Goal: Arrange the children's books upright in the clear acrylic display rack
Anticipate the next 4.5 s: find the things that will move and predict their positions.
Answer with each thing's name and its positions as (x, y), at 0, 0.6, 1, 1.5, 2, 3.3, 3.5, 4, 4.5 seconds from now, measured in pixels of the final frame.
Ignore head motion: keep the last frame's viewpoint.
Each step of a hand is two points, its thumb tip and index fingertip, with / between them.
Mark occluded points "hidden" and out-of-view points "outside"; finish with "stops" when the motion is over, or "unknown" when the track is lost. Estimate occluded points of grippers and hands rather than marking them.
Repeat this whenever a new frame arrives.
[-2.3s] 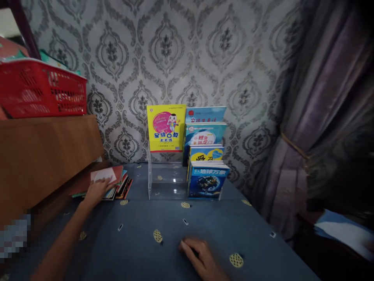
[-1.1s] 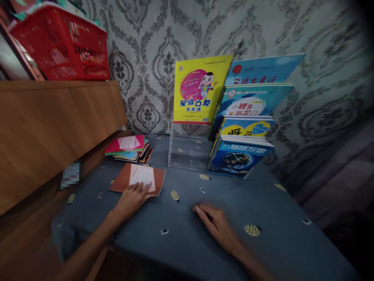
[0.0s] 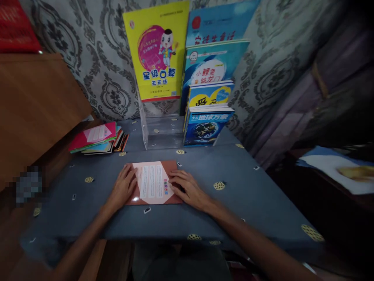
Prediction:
reddish-brown hidden-picture children's book: (151, 183) (194, 182) (217, 183) (214, 182) (212, 183) (214, 182) (215, 181) (216, 183) (218, 182)
left hand: (135, 178)/(137, 170) (172, 179)/(177, 169) (185, 174)/(191, 165) (175, 168)/(180, 156) (177, 170)/(182, 162) (174, 166)/(182, 161) (174, 168)/(182, 162) (179, 169)/(182, 163) (182, 172)/(183, 164)
right hand: (171, 186)/(168, 184) (206, 179)/(201, 174) (195, 179)/(189, 170) (179, 178)/(176, 171) (191, 177)/(187, 167) (204, 180)/(195, 173) (188, 192)/(178, 184) (196, 217)/(184, 210) (243, 208)/(230, 198)

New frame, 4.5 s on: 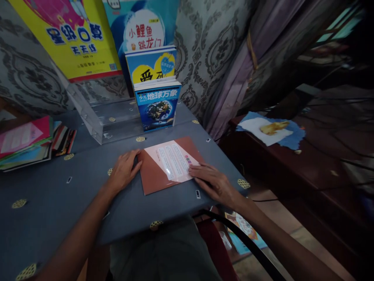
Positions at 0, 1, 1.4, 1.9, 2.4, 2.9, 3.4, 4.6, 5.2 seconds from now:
left hand: (139, 161)/(140, 152) (182, 184)/(181, 169) (166, 183)/(176, 175) (154, 172)/(157, 161) (154, 173)/(154, 165) (155, 173)/(156, 160) (154, 163)/(153, 151) (159, 195)/(172, 184) (188, 193)/(205, 187)
right hand: (194, 181)/(184, 175) (197, 180)/(188, 173) (188, 197)/(180, 190) (159, 196)/(153, 191) (135, 158)/(135, 152) (173, 140)/(167, 137) (176, 138)/(169, 136) (176, 142)/(169, 137) (176, 142)/(169, 137)

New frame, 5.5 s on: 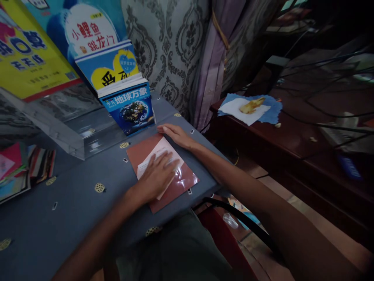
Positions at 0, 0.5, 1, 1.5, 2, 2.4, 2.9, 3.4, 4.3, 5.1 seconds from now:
reddish-brown hidden-picture children's book: (160, 167) (161, 166) (161, 170) (157, 172) (155, 173) (138, 150) (161, 169) (166, 171) (167, 170) (164, 171)
left hand: (172, 171)/(179, 161) (180, 178)/(183, 162) (142, 167)/(136, 154) (129, 162)/(125, 150) (136, 168)/(137, 154) (118, 153)/(116, 135) (141, 180)/(150, 169) (138, 188)/(159, 179) (134, 166)/(138, 157) (141, 169)/(139, 157)
right hand: (161, 128)/(155, 129) (161, 124)/(156, 128) (159, 145)/(154, 140) (159, 152)/(155, 145) (158, 152)/(157, 138) (160, 144)/(158, 141) (176, 153)/(170, 153) (181, 156)/(174, 155) (146, 157)/(141, 148) (171, 166)/(167, 154)

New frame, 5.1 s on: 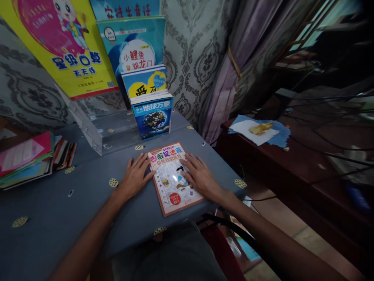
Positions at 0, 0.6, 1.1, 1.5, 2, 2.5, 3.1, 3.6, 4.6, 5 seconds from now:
left hand: (154, 171)/(153, 160) (164, 206)/(160, 172) (168, 211)/(166, 178) (182, 213)/(180, 180) (169, 195)/(170, 175) (174, 183)/(171, 167) (187, 190)/(185, 171) (197, 210)/(198, 187) (180, 197)/(183, 183) (156, 173)/(154, 160)
right hand: (182, 172)/(179, 161) (178, 199)/(176, 179) (183, 200)/(176, 186) (184, 192)/(178, 179) (183, 204)/(175, 190) (185, 196)/(178, 184) (184, 159)/(177, 152) (184, 153)/(178, 148) (189, 168)/(181, 160) (189, 170)/(181, 161)

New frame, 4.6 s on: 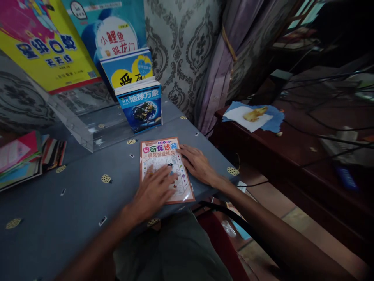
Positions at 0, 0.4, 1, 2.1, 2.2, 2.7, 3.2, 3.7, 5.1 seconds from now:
reddish-brown hidden-picture children's book: (164, 170) (164, 170) (163, 168) (137, 142) (138, 141) (138, 140) (138, 140) (137, 141) (119, 147)
left hand: (172, 188)/(175, 175) (148, 166)/(147, 154) (144, 159)/(145, 152) (133, 157)/(132, 146) (133, 157)/(134, 147) (133, 157)/(133, 147) (133, 157)/(134, 148) (127, 154)/(129, 146) (102, 162)/(104, 152)
right hand: (182, 159)/(174, 151) (182, 161)/(173, 153) (177, 161)/(177, 144) (154, 145)/(149, 135) (154, 145)/(149, 134) (154, 145)/(149, 135) (155, 144)/(149, 136) (155, 144)/(151, 139) (138, 147)/(135, 147)

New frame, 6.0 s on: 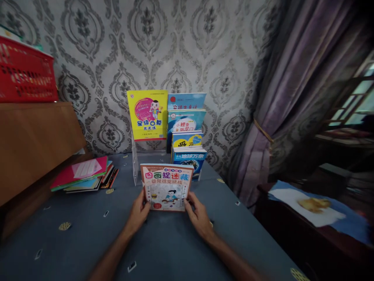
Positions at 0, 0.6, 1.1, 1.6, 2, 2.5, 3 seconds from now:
reddish-brown hidden-picture children's book: (167, 188) (165, 189) (165, 172) (159, 165) (158, 165) (154, 159) (154, 157)
left hand: (150, 201)/(150, 186) (152, 200)/(152, 189) (143, 184)/(145, 178) (139, 170)/(140, 165) (140, 171)/(140, 165) (139, 170)/(138, 162) (139, 170)/(138, 161)
right hand: (184, 198)/(179, 194) (185, 200)/(180, 196) (171, 190)/(172, 187) unknown

